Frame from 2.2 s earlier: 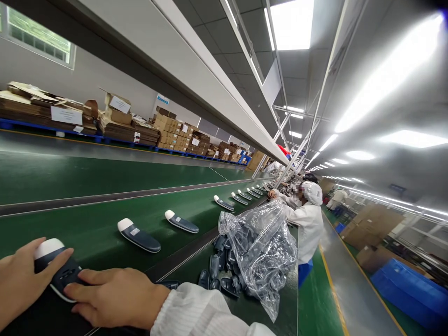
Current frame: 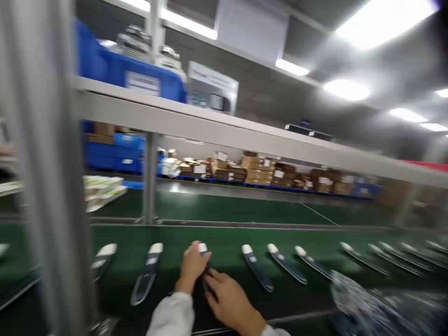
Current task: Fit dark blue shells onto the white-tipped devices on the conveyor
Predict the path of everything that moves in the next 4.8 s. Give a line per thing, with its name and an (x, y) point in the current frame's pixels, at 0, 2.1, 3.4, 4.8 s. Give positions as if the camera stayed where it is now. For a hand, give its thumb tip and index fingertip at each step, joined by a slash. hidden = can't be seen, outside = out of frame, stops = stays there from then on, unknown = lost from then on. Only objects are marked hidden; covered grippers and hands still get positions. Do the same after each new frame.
dark blue shell: hidden hidden (193, 281) (242, 272)
white-tipped device: hidden hidden (191, 270) (236, 264)
right hand: (208, 296)/(201, 280) (208, 281)/(208, 274) (205, 293)/(194, 281) outside

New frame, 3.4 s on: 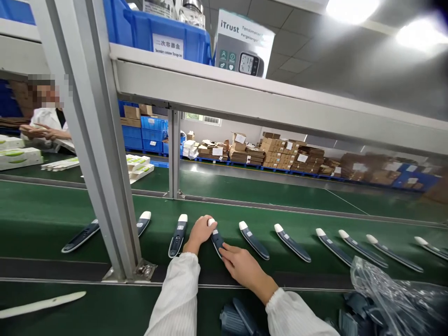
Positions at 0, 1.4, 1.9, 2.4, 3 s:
dark blue shell: (219, 245) (267, 244) stops
white-tipped device: (216, 236) (262, 236) stops
white-tipped device: (178, 236) hidden (221, 241) (232, 237) (250, 241)
dark blue shell: hidden (243, 306) (229, 242) (234, 245) (254, 250)
left hand: (214, 222)/(214, 221) (225, 218)/(223, 208) (221, 228)/(222, 219) (228, 228)/(227, 224) (225, 216)/(222, 206)
right hand: (226, 256)/(217, 246) (239, 313)/(238, 309) (234, 250)/(224, 238) (238, 263)/(230, 255) (244, 316)/(233, 292)

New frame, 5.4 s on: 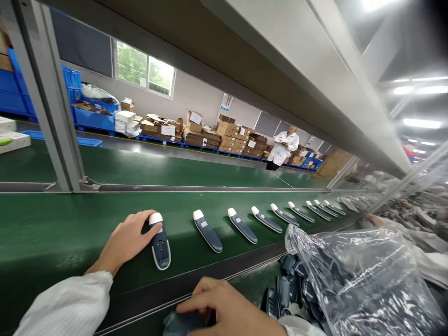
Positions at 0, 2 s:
left hand: (158, 223)/(156, 217) (207, 227)/(197, 215)
right hand: outside/(174, 297) (145, 269)/(133, 235)

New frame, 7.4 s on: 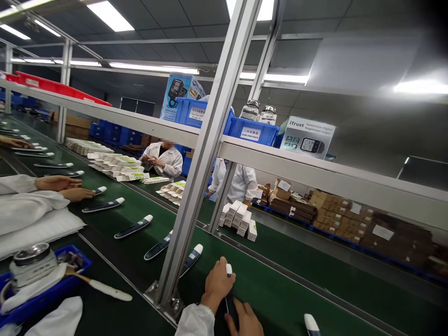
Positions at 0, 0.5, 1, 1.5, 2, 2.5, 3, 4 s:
white-tipped device: (229, 285) (245, 292) (261, 307) stops
dark blue shell: (232, 308) (249, 309) (266, 323) stops
white-tipped device: (190, 261) (190, 261) (206, 277) (220, 287) (231, 293) (240, 295) (259, 303) (281, 309)
dark blue shell: hidden hidden hidden outside (243, 297) (242, 313) (263, 320) hidden
white-tipped device: hidden hidden hidden (194, 261) (194, 261) (194, 261) (194, 261) (245, 294)
left hand: (232, 275)/(228, 268) (245, 282)/(239, 275) (219, 260)/(216, 249) (222, 267)/(220, 256) (233, 275)/(229, 268) (245, 284)/(239, 274) (253, 272)/(244, 255) (244, 273)/(240, 266)
right hand: (234, 313)/(233, 298) (246, 325)/(245, 299) unknown

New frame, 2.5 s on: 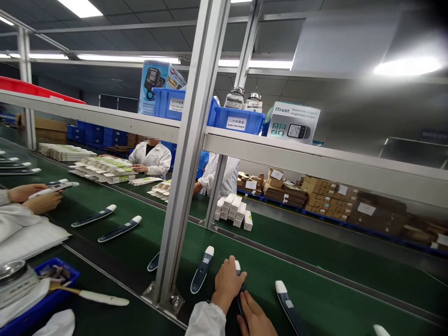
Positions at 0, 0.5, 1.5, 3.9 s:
white-tipped device: (239, 285) (257, 290) (278, 292) hidden
dark blue shell: (242, 301) (262, 305) hidden hidden
white-tipped device: (202, 270) (202, 270) (235, 284) hidden
left hand: (243, 274)/(237, 265) (251, 261)/(241, 246) (242, 263)/(238, 257) (247, 235)/(243, 225)
right hand: (245, 317)/(239, 294) (269, 320)/(264, 289) (275, 316)/(258, 292) (258, 315)/(252, 289)

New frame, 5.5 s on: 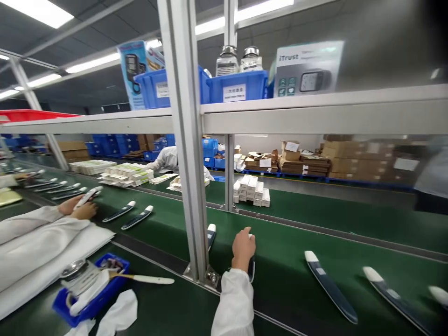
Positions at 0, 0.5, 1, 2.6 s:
white-tipped device: (251, 259) (262, 266) (271, 264) hidden
left hand: (251, 237)/(250, 229) (264, 245)/(261, 240) (272, 243)/(267, 240) (267, 231)/(265, 230)

